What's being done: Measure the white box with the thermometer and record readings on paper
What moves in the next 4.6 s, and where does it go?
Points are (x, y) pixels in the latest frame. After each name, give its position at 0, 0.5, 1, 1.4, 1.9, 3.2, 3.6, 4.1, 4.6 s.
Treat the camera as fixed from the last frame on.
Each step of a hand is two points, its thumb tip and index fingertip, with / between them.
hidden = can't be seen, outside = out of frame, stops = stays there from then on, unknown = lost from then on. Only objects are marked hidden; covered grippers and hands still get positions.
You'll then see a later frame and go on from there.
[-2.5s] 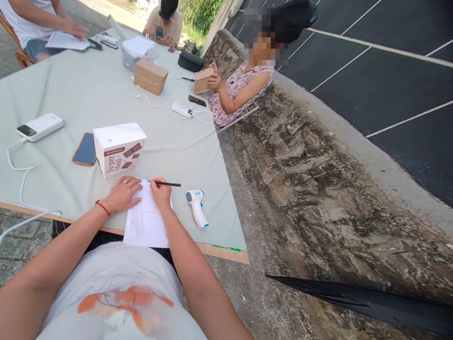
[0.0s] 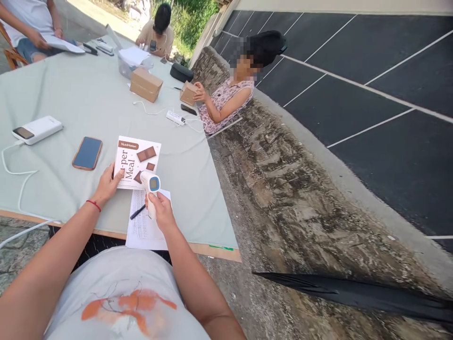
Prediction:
white Super Meal box: (136, 162) (136, 159) (136, 158) (128, 152) (120, 148) stops
white and blue infrared thermometer: (151, 188) (146, 185) (146, 185) (154, 188) (177, 187) (192, 205) stops
black pen: (139, 211) (139, 211) (139, 211) (139, 211) (139, 211) (184, 187) (170, 186) stops
left hand: (124, 171)/(123, 166) (128, 171)/(124, 162) (131, 174)/(123, 161) (124, 170)/(111, 153) (116, 168)/(103, 149) (139, 195)/(144, 190) stops
right hand: (149, 193)/(149, 201) (142, 189)/(141, 195) (141, 191)/(142, 195) (147, 196)/(148, 195) (171, 193)/(174, 190) (159, 182)/(160, 182) (152, 184)/(150, 185) stops

